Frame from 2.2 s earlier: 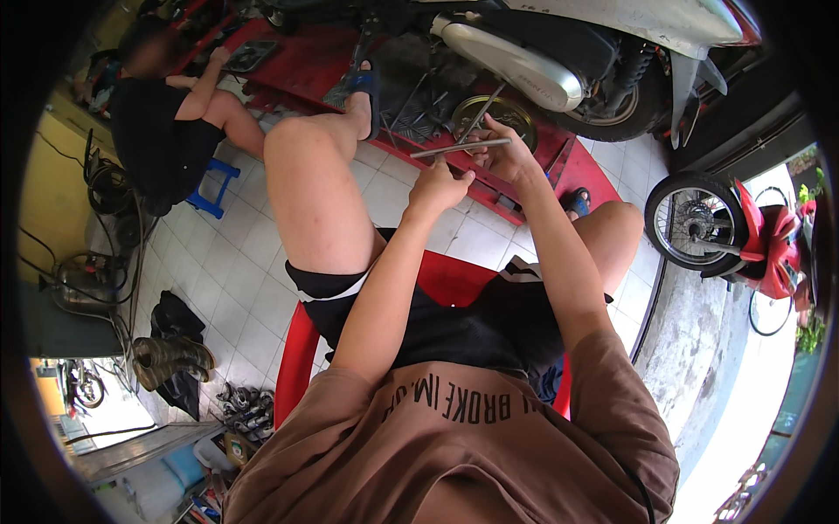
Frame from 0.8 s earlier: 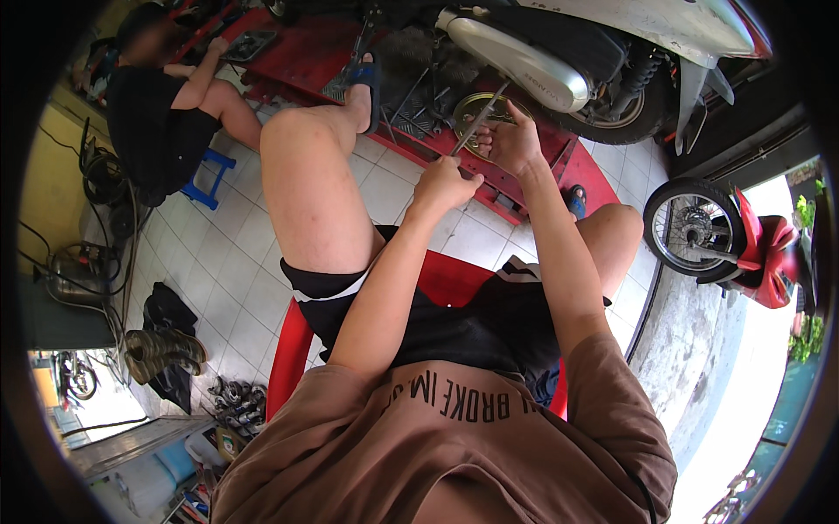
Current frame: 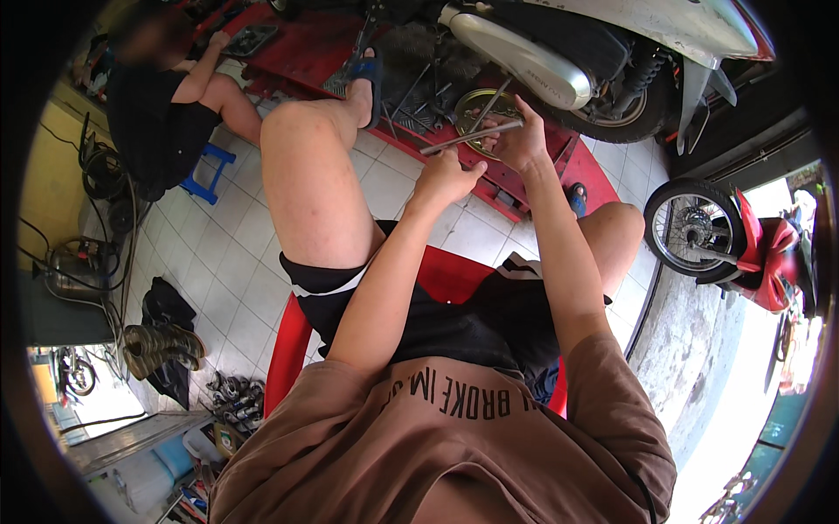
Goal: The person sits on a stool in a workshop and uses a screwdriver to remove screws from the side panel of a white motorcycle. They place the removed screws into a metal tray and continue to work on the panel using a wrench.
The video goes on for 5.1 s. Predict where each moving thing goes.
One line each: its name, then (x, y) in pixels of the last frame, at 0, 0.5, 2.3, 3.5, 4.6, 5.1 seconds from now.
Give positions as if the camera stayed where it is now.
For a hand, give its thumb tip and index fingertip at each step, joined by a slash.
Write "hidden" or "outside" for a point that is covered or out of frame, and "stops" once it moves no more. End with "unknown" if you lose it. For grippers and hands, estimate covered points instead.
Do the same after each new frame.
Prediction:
left hand: (477, 158)/(456, 131) (477, 146)/(457, 128) (490, 135)/(472, 125) (498, 138)/(491, 128) (474, 143)/(478, 123) (478, 142)/(468, 135)

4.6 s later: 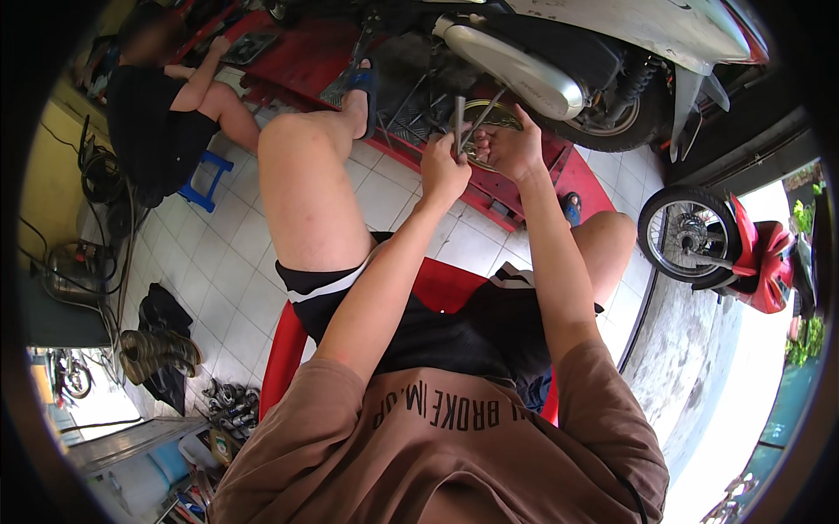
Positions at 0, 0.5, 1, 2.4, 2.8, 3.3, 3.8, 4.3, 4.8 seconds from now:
metal T-handle socket wrench: (475, 126) (476, 129) (476, 133) (493, 139) (478, 133) (477, 137) (495, 131) (543, 137) (523, 138)
left hand: (465, 154)/(469, 134) (470, 153)/(459, 146) (458, 144)/(442, 141) (487, 155)/(497, 168) (473, 154)/(483, 146) (478, 160)/(485, 175) (453, 117)/(443, 128) (454, 153)/(453, 148) (470, 154)/(472, 150)
right hand: (517, 105)/(471, 124) (519, 105)/(474, 123) (521, 107)/(477, 125) (530, 114)/(495, 121) (511, 116)/(476, 128) (488, 128)/(475, 135) (503, 148)/(507, 154) (531, 134)/(533, 163) (518, 137)/(511, 170)

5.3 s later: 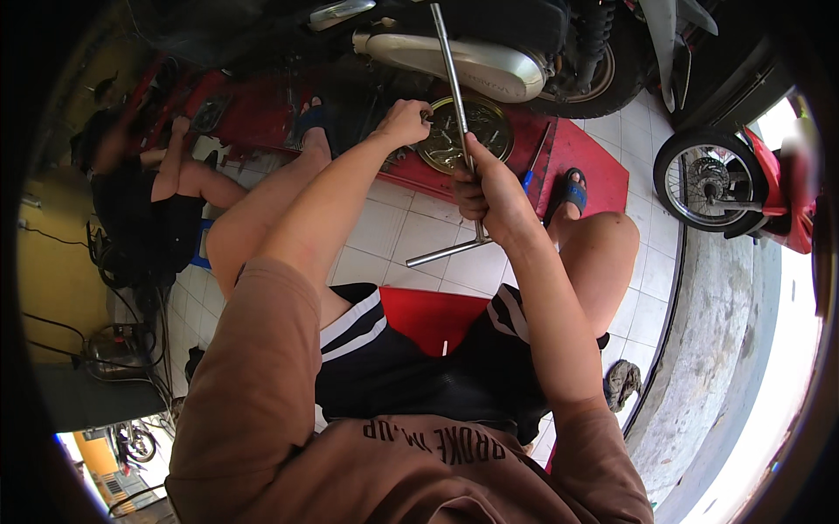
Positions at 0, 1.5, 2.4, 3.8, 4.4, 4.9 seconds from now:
metal T-handle socket wrench: (465, 139) (450, 140) (444, 141) (468, 165) (477, 180) (473, 144)
left hand: (425, 122)/(427, 112) (399, 31)/(404, 33) (397, 38)/(405, 39) (449, 71)/(440, 61) (454, 106)/(452, 110) (454, 82)/(453, 80)
right hand: (472, 135)/(474, 178) (463, 147)/(471, 183) (458, 152)/(465, 189) (455, 184)/(466, 197) (460, 195)/(461, 205) (449, 157)/(450, 167)

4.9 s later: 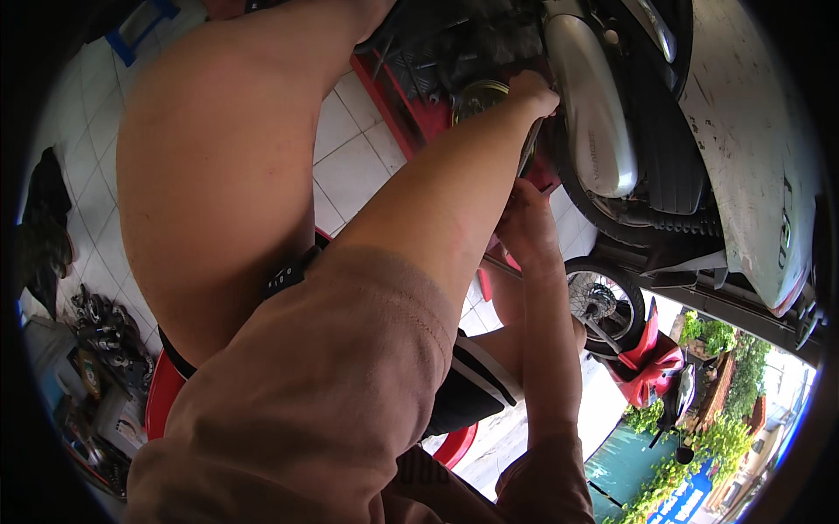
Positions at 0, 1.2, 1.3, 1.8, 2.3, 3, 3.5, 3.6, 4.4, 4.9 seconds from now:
metal T-handle socket wrench: (522, 168) (530, 157) (540, 161) (530, 171) (531, 178) (511, 179) (521, 165) stops
left hand: (548, 98)/(545, 92) (557, 41)/(545, 12) (570, 48)/(568, 13) (566, 72)/(571, 41) (564, 85)/(572, 35) (531, 73)/(530, 69) (554, 78)/(548, 72) (552, 76)/(546, 69) (556, 78)/(555, 79) (556, 76)/(558, 71)
right hand: (515, 175)/(504, 181) (514, 178)/(521, 200) (520, 186)/(527, 207) (511, 192)/(518, 212) (518, 189)/(519, 210) (503, 193)/(491, 190) (508, 168)/(496, 164) (513, 163)/(499, 159) stops

